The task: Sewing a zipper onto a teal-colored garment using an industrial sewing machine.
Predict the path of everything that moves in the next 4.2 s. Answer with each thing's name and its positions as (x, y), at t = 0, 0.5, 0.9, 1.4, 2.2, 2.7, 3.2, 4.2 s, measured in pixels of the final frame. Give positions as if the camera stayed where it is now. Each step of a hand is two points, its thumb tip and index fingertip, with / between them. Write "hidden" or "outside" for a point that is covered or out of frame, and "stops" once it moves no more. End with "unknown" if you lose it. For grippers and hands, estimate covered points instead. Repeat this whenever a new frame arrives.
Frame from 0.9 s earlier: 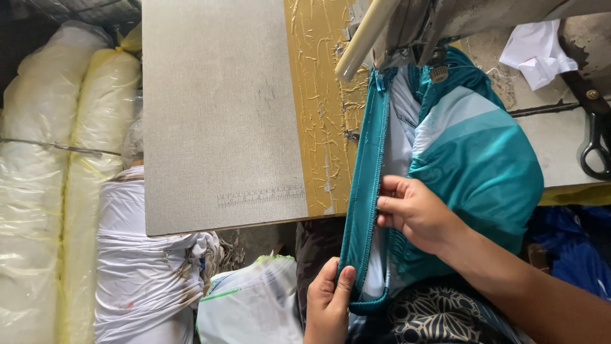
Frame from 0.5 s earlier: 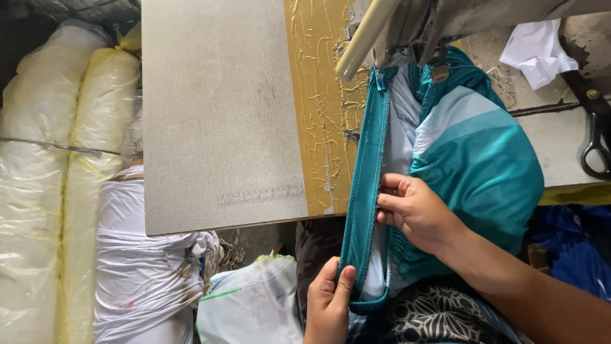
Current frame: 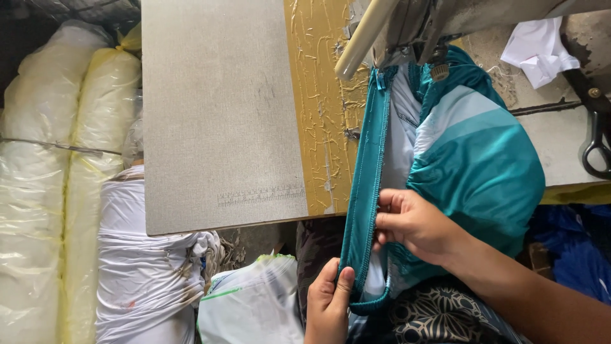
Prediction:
left hand: (349, 267)/(352, 285) (349, 267)/(353, 284) (350, 267)/(354, 283) (354, 270)/(357, 281) (374, 288)/(370, 277) (372, 309)/(370, 304) (376, 320)/(375, 306) (377, 322)/(374, 303)
right hand: (368, 224)/(362, 218) (361, 242)/(356, 239) (362, 240)/(358, 239) (361, 247)/(355, 249) (370, 230)/(364, 234) (379, 235)/(372, 238) (385, 244)/(382, 246) (385, 277)/(395, 282)

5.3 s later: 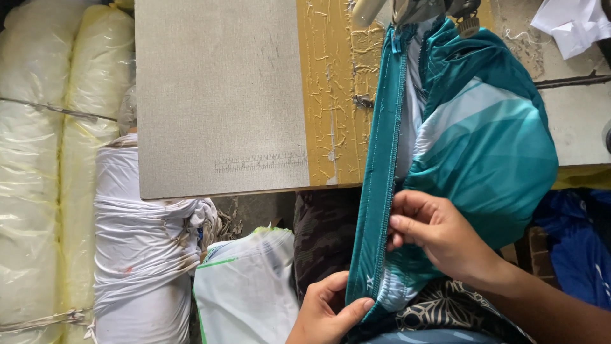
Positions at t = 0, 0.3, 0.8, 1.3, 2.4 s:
right hand: (389, 222)/(379, 214) (381, 217)/(372, 212) (379, 244)/(373, 245) (376, 255)/(373, 257) (377, 257)/(371, 260)

